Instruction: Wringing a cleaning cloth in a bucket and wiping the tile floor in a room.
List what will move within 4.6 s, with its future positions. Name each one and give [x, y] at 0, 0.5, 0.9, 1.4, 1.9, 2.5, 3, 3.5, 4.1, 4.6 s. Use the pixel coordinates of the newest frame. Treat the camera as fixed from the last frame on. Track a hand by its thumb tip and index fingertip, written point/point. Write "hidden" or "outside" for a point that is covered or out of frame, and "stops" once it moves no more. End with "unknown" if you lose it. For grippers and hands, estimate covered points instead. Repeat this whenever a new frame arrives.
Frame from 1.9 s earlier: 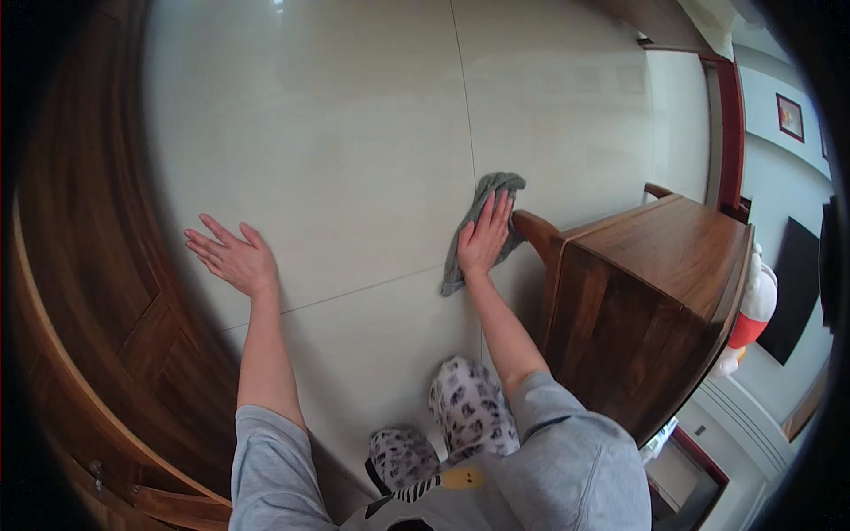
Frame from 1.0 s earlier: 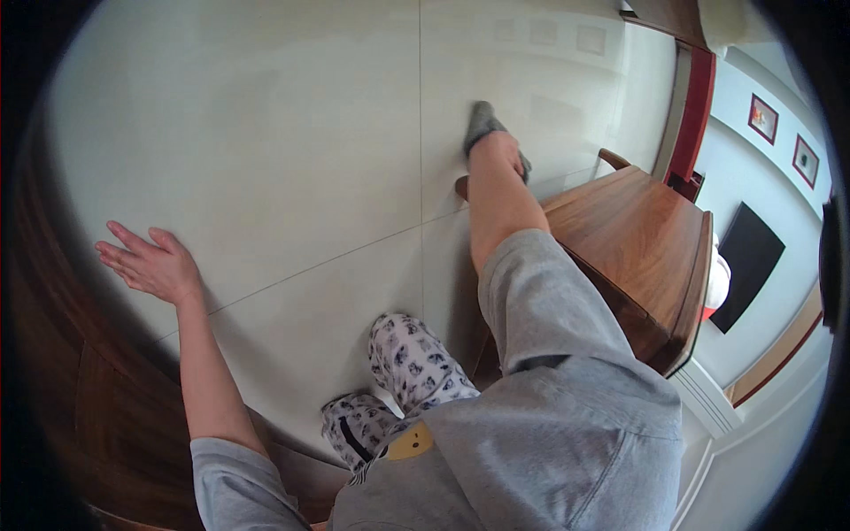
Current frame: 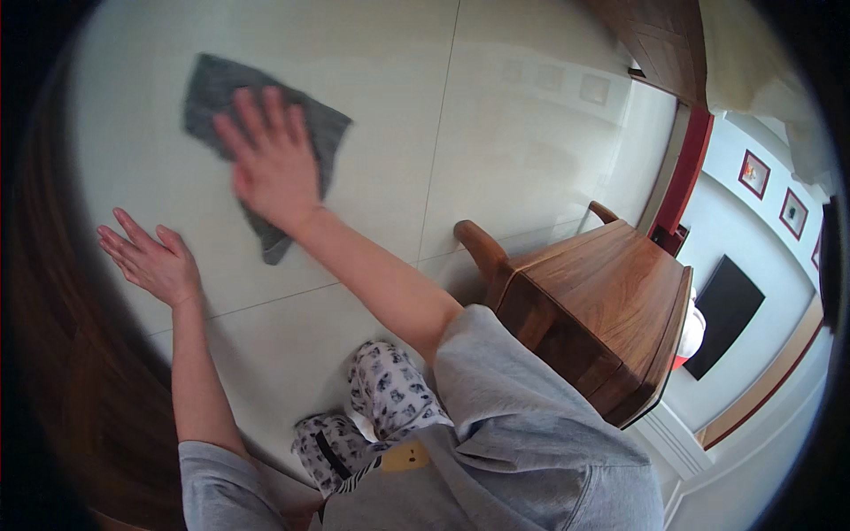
gray cleaning cloth: [266, 139] [548, 117] outside outside [286, 104] [267, 40] outside hidden [96, 131] [188, 300]
left hand: [155, 222]/[114, 207] [148, 235]/[109, 215] [154, 232]/[114, 212] [156, 236]/[111, 216] [166, 229]/[117, 212] [175, 234]/[124, 214] [187, 236]/[137, 217] [179, 233]/[129, 216] [160, 232]/[114, 216] [223, 383]/[208, 371]
right hand: [255, 159]/[248, 105] [550, 104]/[558, 110] outside outside [272, 139]/[244, 96] [247, 18]/outside unknown

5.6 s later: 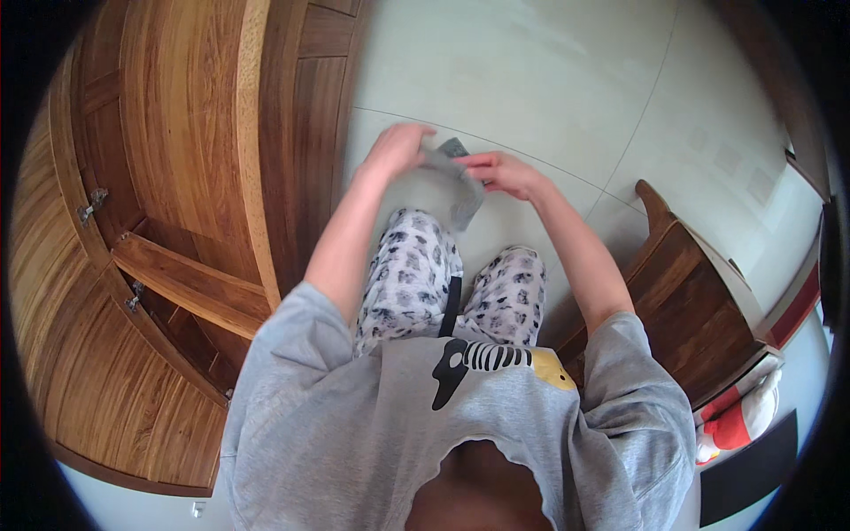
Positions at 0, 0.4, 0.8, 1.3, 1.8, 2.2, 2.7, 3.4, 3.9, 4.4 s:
gray cleaning cloth: [452, 179] [503, 107] [492, 101] [486, 195] [408, 146] [574, 77] [381, 154] outside outside outside
left hand: [419, 156]/[432, 131] [457, 79]/[461, 61] [333, 193]/[362, 160] [286, 121]/[234, 61] [283, 128]/[239, 74] [252, 18]/outside unknown
right hand: [466, 174]/[454, 166] [532, 128]/[531, 107] [505, 135]/[496, 102] [494, 213]/[469, 212] [395, 170]/[375, 166] [546, 85]/[564, 54] [373, 172]/[348, 165] unknown

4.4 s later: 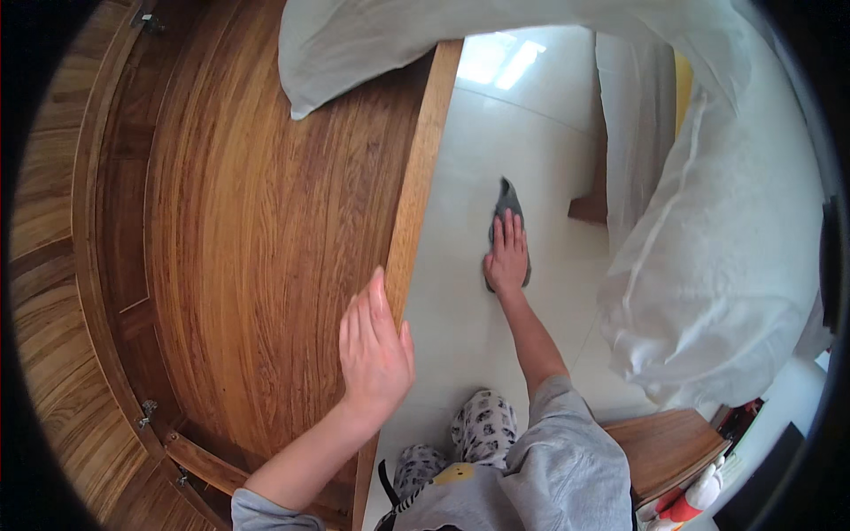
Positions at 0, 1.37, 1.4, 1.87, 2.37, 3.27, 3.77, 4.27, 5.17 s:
gray cleaning cloth: [507, 236] [559, 174] [556, 179] [578, 262] [558, 328] [556, 325] [528, 364] [540, 353] [594, 283]
left hand: [399, 326]/[371, 272] [377, 335]/[348, 287] [377, 333]/[350, 286] [389, 314]/[362, 274] [386, 321]/[359, 281] [377, 219]/[355, 183] unknown
right hand: [491, 249]/[498, 216] [556, 153]/[586, 161] [550, 164]/[580, 169] [566, 253]/[586, 234] [571, 316]/[581, 327] [556, 314]/[577, 324] [510, 370]/[535, 355] [537, 371]/[532, 352] [575, 284]/[592, 269]

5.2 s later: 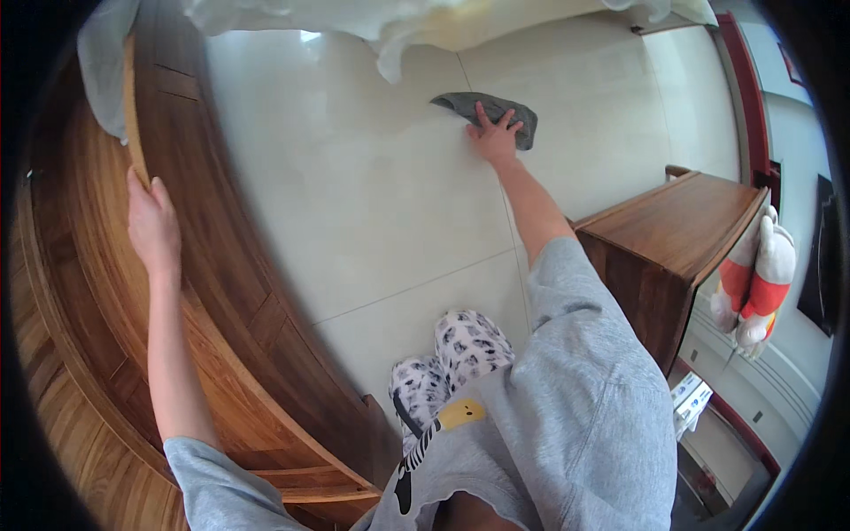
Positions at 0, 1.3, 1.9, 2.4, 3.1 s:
gray cleaning cloth: [491, 117] [513, 121] stops
left hand: [154, 177]/[132, 165] [240, 292]/[223, 299] [250, 304]/[233, 311] [255, 309]/[237, 320] unknown
right hand: [465, 127]/[476, 103] [675, 248]/[669, 256] [642, 271]/[649, 246] [640, 296]/[640, 270] unknown

